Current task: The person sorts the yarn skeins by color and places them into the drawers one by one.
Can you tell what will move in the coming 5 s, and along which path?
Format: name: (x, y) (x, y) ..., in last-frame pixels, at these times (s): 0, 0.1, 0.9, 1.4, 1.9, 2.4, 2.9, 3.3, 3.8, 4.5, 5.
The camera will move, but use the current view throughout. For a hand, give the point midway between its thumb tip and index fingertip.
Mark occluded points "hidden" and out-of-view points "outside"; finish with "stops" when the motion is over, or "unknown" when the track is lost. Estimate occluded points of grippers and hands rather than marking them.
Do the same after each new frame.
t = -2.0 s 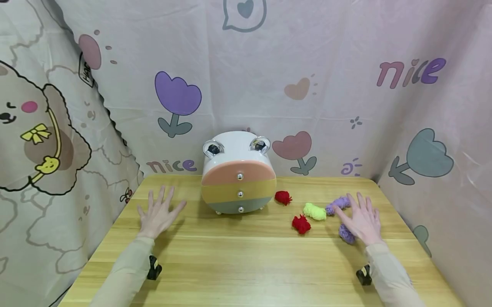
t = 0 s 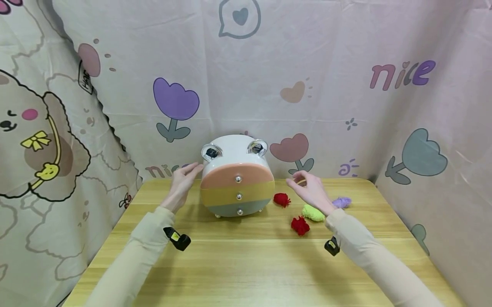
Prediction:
peach-colored drawer with silver knob: (238, 177) (238, 177) (238, 177) (238, 177) (238, 177) (237, 178) (237, 178) (237, 178) (237, 180) (238, 184) (238, 187)
right hand: (285, 179) (280, 180) (252, 183) (241, 184) (235, 182) (232, 181) (231, 181) (230, 181) (231, 183) (231, 190) (232, 195)

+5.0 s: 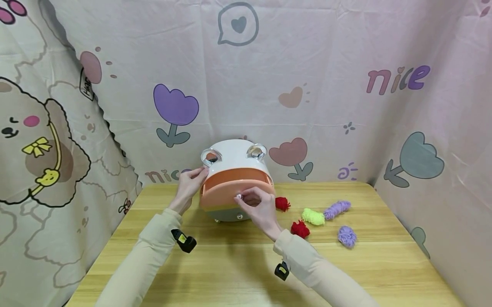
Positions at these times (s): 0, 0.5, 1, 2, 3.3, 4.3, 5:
right hand: (231, 199) (232, 204) (232, 208) (235, 211) (252, 211) (315, 208) (345, 219)

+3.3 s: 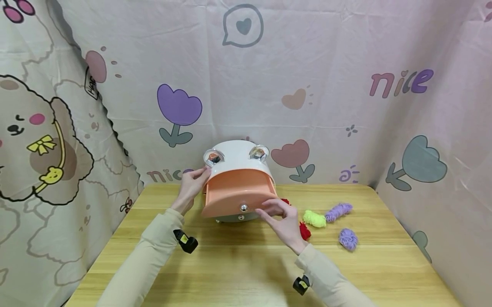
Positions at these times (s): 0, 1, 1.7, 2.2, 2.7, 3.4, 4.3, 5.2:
round purple yarn ball: (348, 239) (348, 239) (348, 239) (348, 239) (348, 239) (348, 239) (347, 238) (343, 225)
right hand: (255, 211) (317, 210) (347, 222) (352, 228) (348, 235) (344, 239) (345, 239) (340, 227)

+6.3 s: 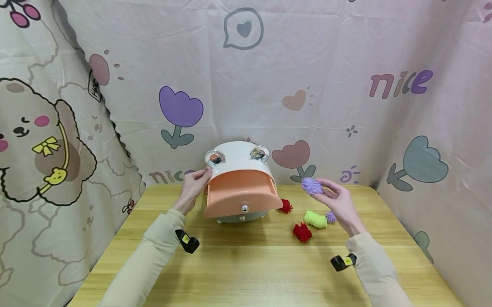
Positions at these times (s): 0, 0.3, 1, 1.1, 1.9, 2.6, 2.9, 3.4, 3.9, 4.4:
round purple yarn ball: (311, 186) (297, 180) (263, 173) (258, 173) (240, 174) (236, 175) (228, 192) stops
right hand: (311, 189) (296, 182) (262, 175) (257, 174) (237, 175) (233, 174) (234, 174) (241, 173) (253, 170) (280, 170)

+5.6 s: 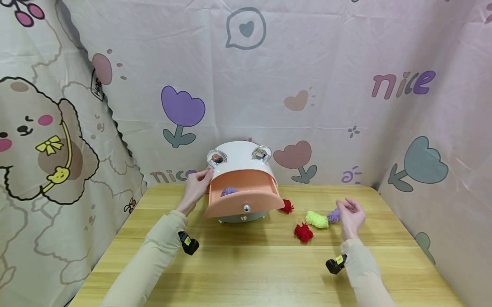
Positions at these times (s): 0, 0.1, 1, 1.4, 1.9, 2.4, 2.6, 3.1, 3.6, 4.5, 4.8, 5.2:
long purple yarn skein: (337, 215) (337, 215) (342, 212) (342, 213) (338, 211) (336, 210) (336, 210) (336, 210) (336, 209) (338, 205) (337, 197) (331, 187)
right hand: (338, 201) (339, 203) (338, 213) (338, 214) (337, 216) (335, 215) (334, 216) (335, 218) (337, 218) (342, 211) (340, 205) (333, 194)

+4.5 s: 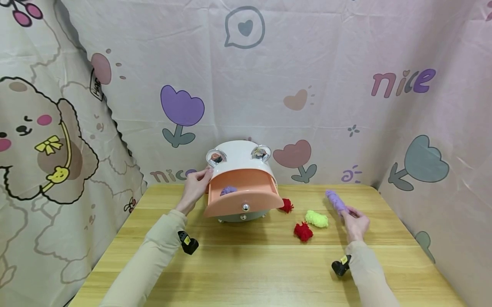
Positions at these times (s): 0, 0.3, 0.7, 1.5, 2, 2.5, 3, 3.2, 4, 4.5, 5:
long purple yarn skein: (337, 204) (336, 196) (329, 187) (317, 171) (306, 165) (292, 165) (275, 171) (270, 174) (259, 188) (254, 189) (252, 189)
right hand: (341, 211) (340, 204) (332, 193) (325, 180) (317, 175) (303, 174) (287, 179) (283, 181) (273, 181) (266, 182) (272, 182)

